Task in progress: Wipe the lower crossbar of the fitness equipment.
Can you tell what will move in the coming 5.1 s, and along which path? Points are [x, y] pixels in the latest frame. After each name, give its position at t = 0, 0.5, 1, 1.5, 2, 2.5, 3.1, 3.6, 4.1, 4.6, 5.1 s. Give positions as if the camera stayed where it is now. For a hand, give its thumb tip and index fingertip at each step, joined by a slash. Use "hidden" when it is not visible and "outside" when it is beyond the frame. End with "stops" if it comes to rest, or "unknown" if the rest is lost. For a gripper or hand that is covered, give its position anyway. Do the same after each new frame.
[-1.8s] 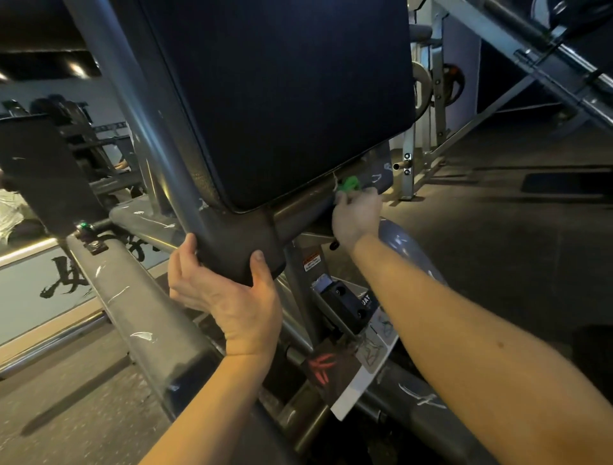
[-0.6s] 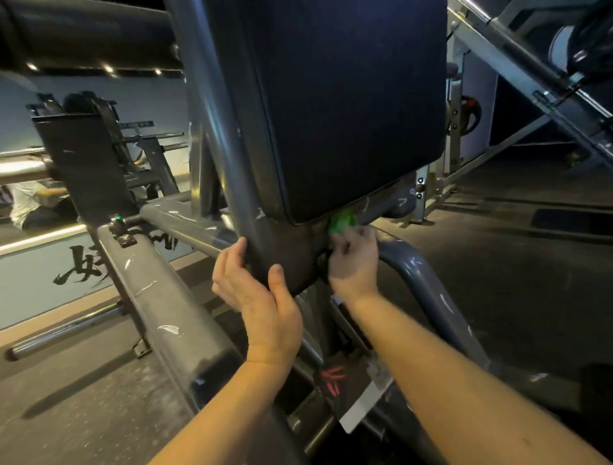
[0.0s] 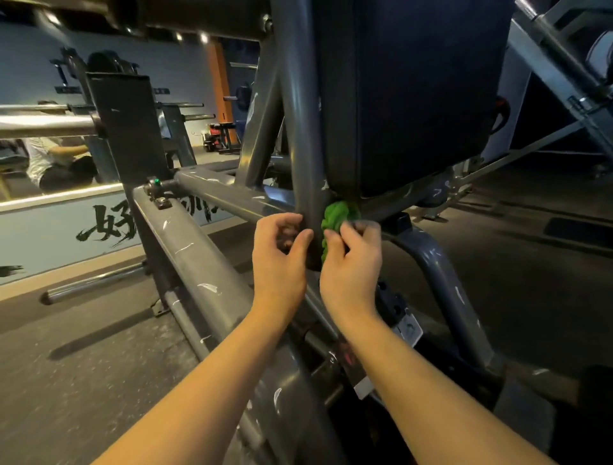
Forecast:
green cleaning cloth: [335, 219] [322, 356] [315, 427] [292, 431] [250, 321] [231, 182] [253, 201] [247, 202] [243, 200] [249, 199] [249, 201]
left hand: [306, 233]/[299, 218] [294, 345]/[297, 337] [306, 416]/[304, 402] [286, 404]/[272, 408] [245, 305]/[247, 291] [232, 196]/[232, 189] [247, 203]/[249, 192] [242, 206]/[238, 191] [234, 205]/[235, 190] stops
right hand: [330, 231]/[328, 231] [333, 339]/[319, 339] [321, 407]/[307, 398] [314, 424]/[302, 405] [267, 302]/[256, 294] [237, 190]/[230, 168] [254, 208]/[263, 206] [249, 207]/[252, 197] [244, 207]/[246, 201] [251, 195]/[261, 194] [252, 196]/[261, 194]

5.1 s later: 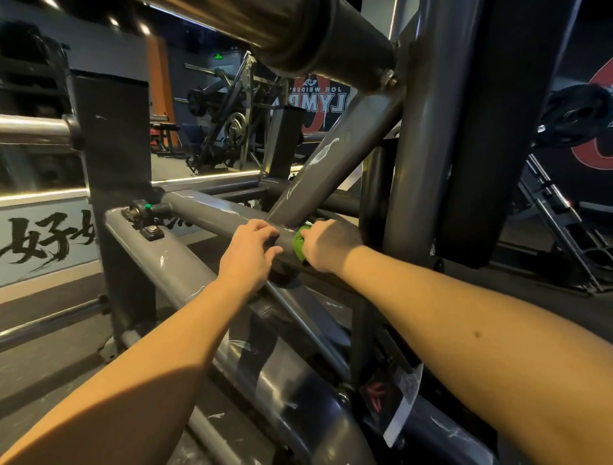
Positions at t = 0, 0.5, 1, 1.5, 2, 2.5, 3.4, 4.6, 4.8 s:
green cleaning cloth: [300, 244] [307, 318] [367, 358] hidden hidden hidden [98, 48] [335, 254] [290, 235]
left hand: [280, 246]/[278, 230] [282, 263]/[280, 248] [336, 379]/[351, 348] unknown
right hand: [306, 241]/[310, 236] [320, 319]/[308, 310] [387, 329]/[346, 324] unknown

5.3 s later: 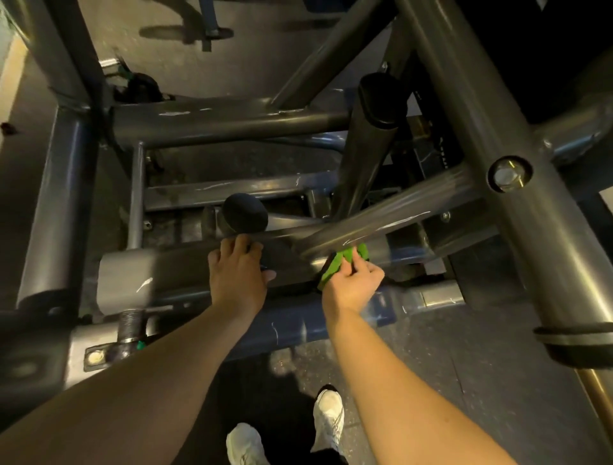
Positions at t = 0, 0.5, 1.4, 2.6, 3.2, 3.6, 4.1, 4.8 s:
green cleaning cloth: [342, 261] [287, 274] [225, 230] [278, 253] [275, 258] [280, 257] [268, 239] [206, 265]
left hand: [273, 267]/[260, 240] [232, 273]/[216, 249] [209, 278]/[191, 255] [208, 279]/[191, 258] [207, 280]/[191, 257] [207, 280]/[191, 258] [197, 281]/[175, 255] [181, 284]/[142, 265]
right hand: [352, 267]/[356, 261] [303, 268]/[306, 257] [216, 236]/[225, 244] [281, 263]/[274, 274] [273, 283]/[254, 277] [283, 275]/[266, 279] [266, 263]/[263, 248] [217, 277]/[203, 278]

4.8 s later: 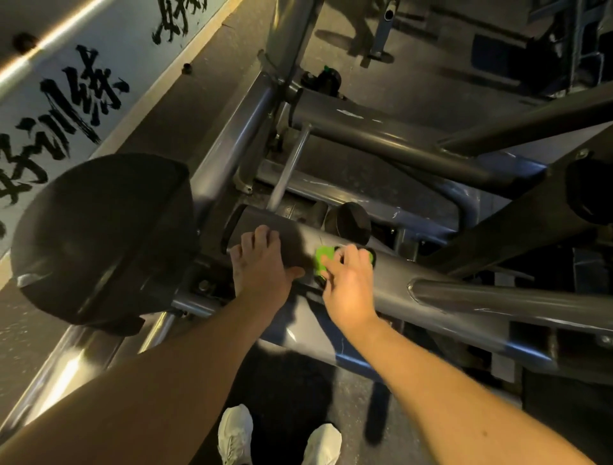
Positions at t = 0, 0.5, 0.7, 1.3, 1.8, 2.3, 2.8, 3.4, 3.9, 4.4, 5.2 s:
green cleaning cloth: [330, 259] [349, 247] [303, 224] [305, 224] [289, 256] [281, 258] [252, 212] [259, 206] [247, 209] [291, 244] [280, 232]
left hand: [301, 264]/[277, 231] [298, 264]/[278, 230] [299, 265]/[276, 232] [297, 261]/[278, 230] [283, 257]/[280, 246] [277, 255]/[275, 245] [257, 231]/[258, 222] [257, 214]/[253, 212] [249, 214]/[241, 211] [283, 251]/[284, 242] [274, 247]/[273, 239]
right hand: [332, 274]/[325, 269] [349, 264]/[349, 257] [307, 232]/[307, 233] [315, 227]/[306, 223] [298, 263]/[283, 258] [295, 258]/[282, 243] [338, 272]/[343, 251] [337, 269]/[340, 245] stops

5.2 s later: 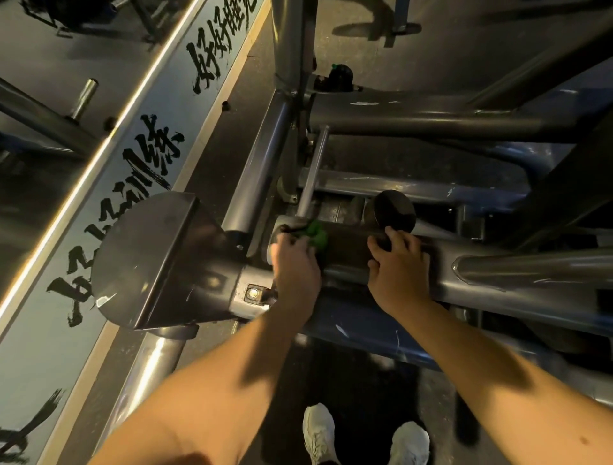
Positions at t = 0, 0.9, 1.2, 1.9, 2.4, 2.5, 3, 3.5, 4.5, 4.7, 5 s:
green cleaning cloth: [310, 235] [325, 238] [344, 214] [415, 341] [575, 399] outside outside outside outside outside outside
left hand: [307, 250]/[306, 242] [325, 249]/[326, 239] [347, 228]/[348, 217] [403, 336]/[410, 328] [508, 380]/[575, 339] [548, 385]/[609, 339] outside outside outside outside outside
right hand: [372, 261]/[372, 236] [418, 295]/[417, 264] [420, 294]/[416, 260] [442, 354]/[440, 345] [592, 419]/[555, 400] outside outside outside outside outside outside

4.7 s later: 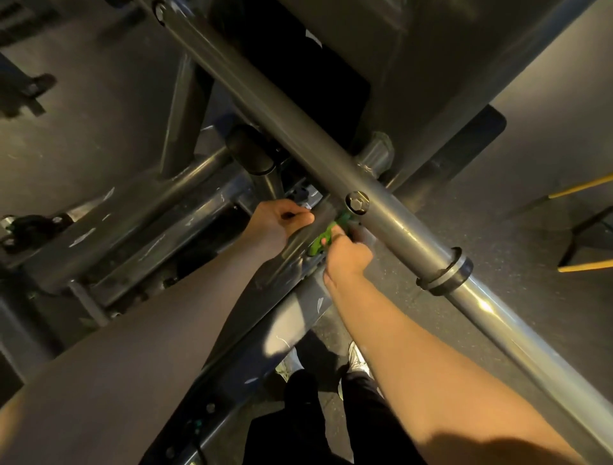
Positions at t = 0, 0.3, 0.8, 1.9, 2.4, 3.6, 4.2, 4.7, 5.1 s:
green cleaning cloth: [326, 239] [322, 238] [324, 240] [318, 249] [290, 278] [269, 292] [286, 281] [287, 227] [316, 207]
left hand: [310, 219]/[309, 216] [308, 222]/[308, 218] [292, 237]/[291, 235] [289, 240]/[287, 243] [280, 251]/[282, 256] [264, 244]/[266, 241] [285, 276]/[284, 276] [282, 218]/[278, 221] [317, 204]/[316, 197]
right hand: [333, 235]/[333, 231] [332, 228]/[336, 225] [332, 233]/[333, 227] [321, 246]/[324, 236] [299, 269]/[302, 261] [275, 285]/[282, 282] [288, 281]/[281, 269] [329, 239]/[333, 227] [325, 226]/[333, 217]

